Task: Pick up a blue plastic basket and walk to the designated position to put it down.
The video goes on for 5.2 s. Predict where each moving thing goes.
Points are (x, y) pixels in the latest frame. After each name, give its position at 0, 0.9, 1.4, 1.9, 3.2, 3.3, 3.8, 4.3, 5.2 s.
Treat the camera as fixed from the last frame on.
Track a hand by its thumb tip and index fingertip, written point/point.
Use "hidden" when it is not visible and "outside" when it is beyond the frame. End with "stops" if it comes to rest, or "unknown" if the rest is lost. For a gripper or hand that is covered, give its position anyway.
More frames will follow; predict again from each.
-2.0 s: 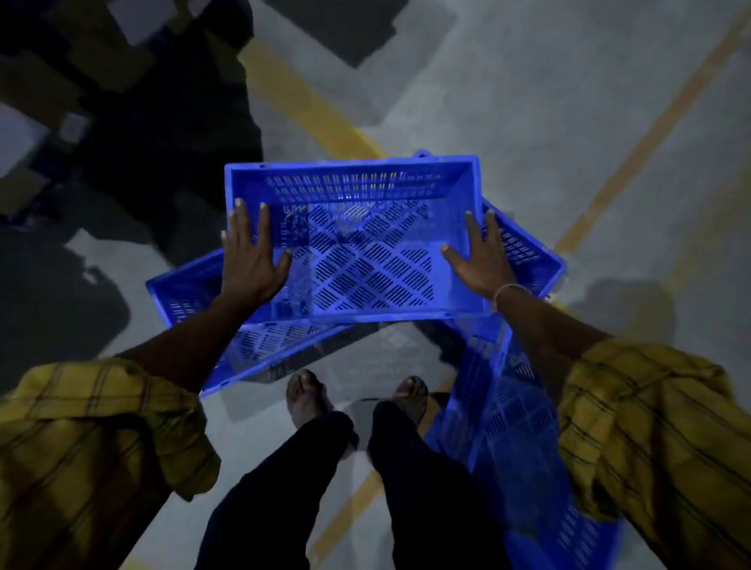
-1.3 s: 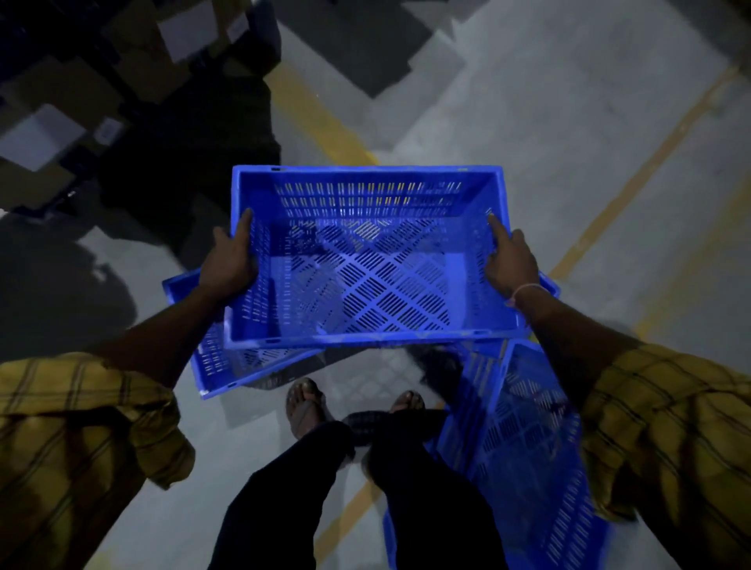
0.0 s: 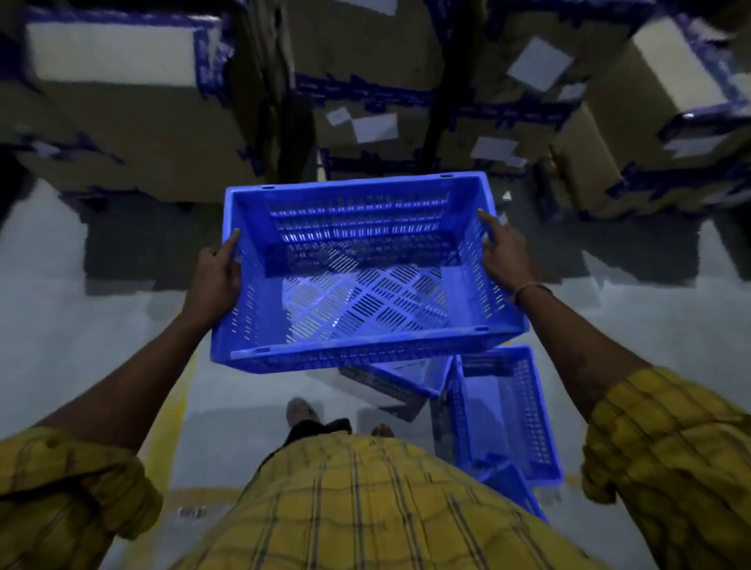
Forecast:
blue plastic basket: (366, 274) outside outside outside outside outside outside outside outside
left hand: (238, 264)/(234, 230) outside outside outside outside outside outside outside outside
right hand: (486, 242)/(482, 213) (108, 214)/(82, 188) outside outside outside outside outside outside outside

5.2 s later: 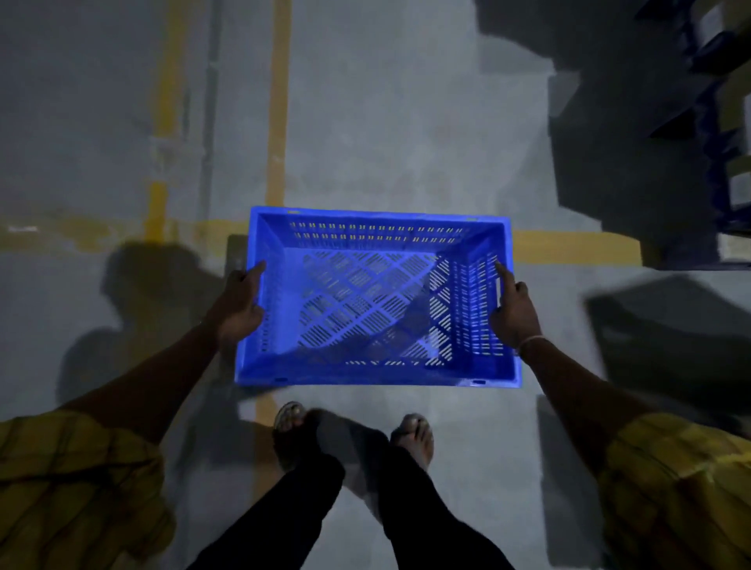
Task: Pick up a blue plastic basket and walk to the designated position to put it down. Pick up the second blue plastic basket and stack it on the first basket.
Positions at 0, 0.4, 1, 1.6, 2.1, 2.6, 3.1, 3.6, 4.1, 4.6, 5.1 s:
blue plastic basket: (379, 299) (375, 271) (372, 266) (366, 280) (366, 280) (366, 280) hidden hidden hidden hidden hidden
left hand: (259, 308)/(254, 277) (276, 280)/(273, 254) (279, 282)/(279, 258) (261, 376)/(275, 234) unknown
right hand: (501, 313)/(498, 268) (471, 280)/(468, 243) (456, 282)/(480, 245) outside unknown

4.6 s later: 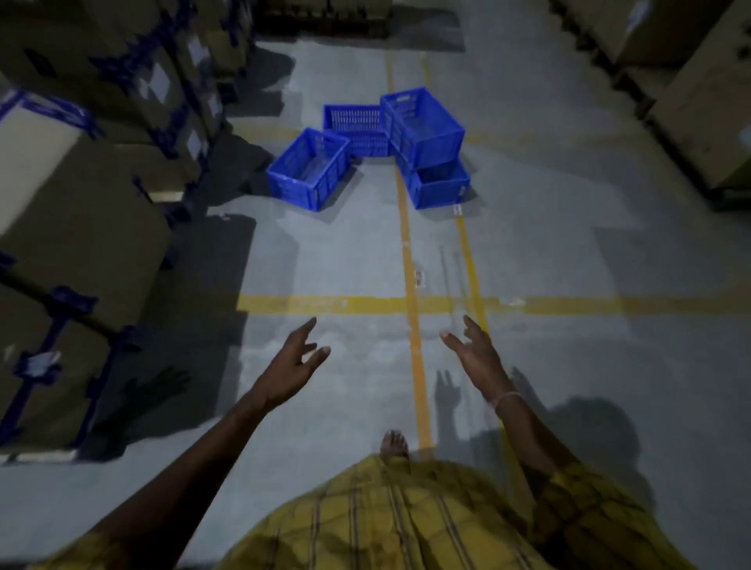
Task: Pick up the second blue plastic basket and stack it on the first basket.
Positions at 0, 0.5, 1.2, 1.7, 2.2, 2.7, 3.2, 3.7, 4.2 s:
blue plastic basket: (421, 127) (421, 127) (421, 127) (421, 127) (421, 127) (421, 127) (420, 126) (425, 98) (436, 40)
left hand: (329, 347)/(316, 317) (325, 206)/(314, 192) (348, 75)/(343, 70) (383, 36)/(382, 31) (396, 29)/(399, 27) (402, 73)/(404, 76) (402, 104)/(409, 99) (403, 69)/(412, 69) (418, 8)/(431, 1)
right hand: (443, 329)/(463, 314) (418, 175)/(437, 178) (408, 73)/(425, 87) (432, 35)/(446, 47) (437, 45)/(450, 54) (433, 98)/(446, 109) (436, 134)/(449, 136) (448, 109)/(461, 108) (466, 47)/(477, 47)

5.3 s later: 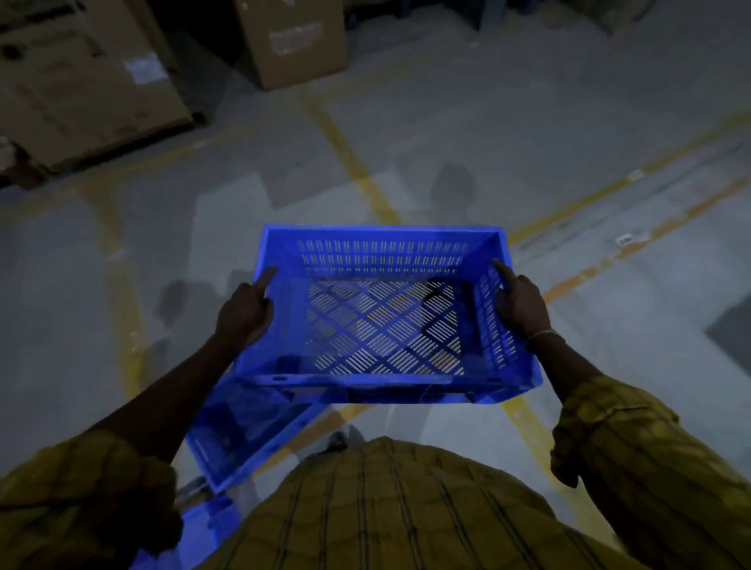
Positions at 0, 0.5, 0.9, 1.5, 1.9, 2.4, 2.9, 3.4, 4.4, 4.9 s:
blue plastic basket: (386, 315) (484, 279) (568, 266) (724, 233) outside outside outside outside outside outside
left hand: (267, 299)/(269, 265) (401, 211)/(410, 184) (507, 183)/(525, 159) (669, 144)/(686, 127) (735, 118)/outside outside outside outside outside unknown
right hand: (496, 289)/(497, 261) (604, 309)/(618, 280) (688, 326)/(713, 304) outside outside outside outside outside outside outside

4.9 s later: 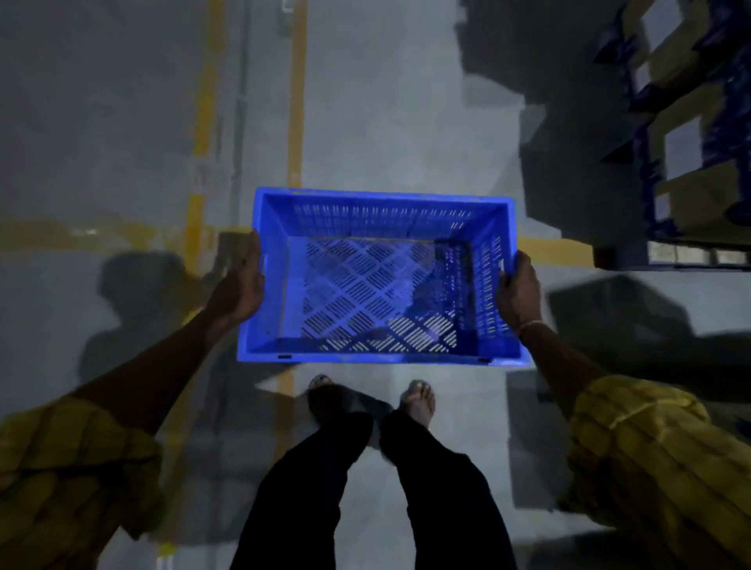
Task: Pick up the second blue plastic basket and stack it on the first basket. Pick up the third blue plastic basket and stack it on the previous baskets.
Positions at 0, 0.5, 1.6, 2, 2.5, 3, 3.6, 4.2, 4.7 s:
blue plastic basket: (385, 279) (377, 254) (378, 251) (376, 255) (376, 255) (376, 255) (376, 255) hidden hidden
right hand: (503, 275)/(510, 262) (467, 245)/(471, 235) (459, 258)/(482, 223) (459, 278)/(489, 241) (596, 361)/(646, 309) outside outside outside unknown

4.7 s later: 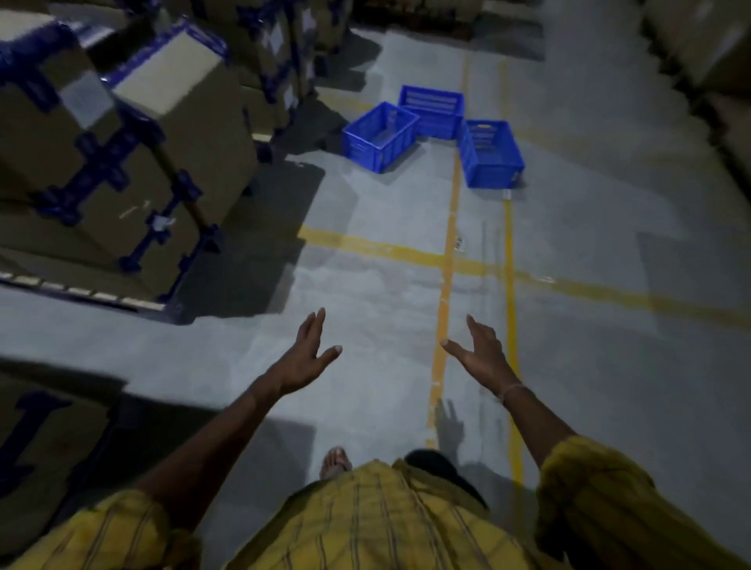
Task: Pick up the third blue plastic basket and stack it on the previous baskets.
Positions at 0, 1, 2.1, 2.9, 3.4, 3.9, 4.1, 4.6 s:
left hand: (339, 345)/(321, 308) (418, 135)/(400, 127) (428, 37)/(413, 35) (398, 38)/(383, 38) (390, 60)/(376, 62) (377, 114)/(363, 122) (372, 131)/(359, 133) (366, 127)/(354, 130)
right hand: (443, 339)/(468, 317) (486, 140)/(503, 139) (472, 33)/(480, 37) (430, 18)/(432, 20) (414, 38)/(412, 40) (399, 97)/(396, 95) (399, 106)/(393, 102) (399, 101)/(389, 97)

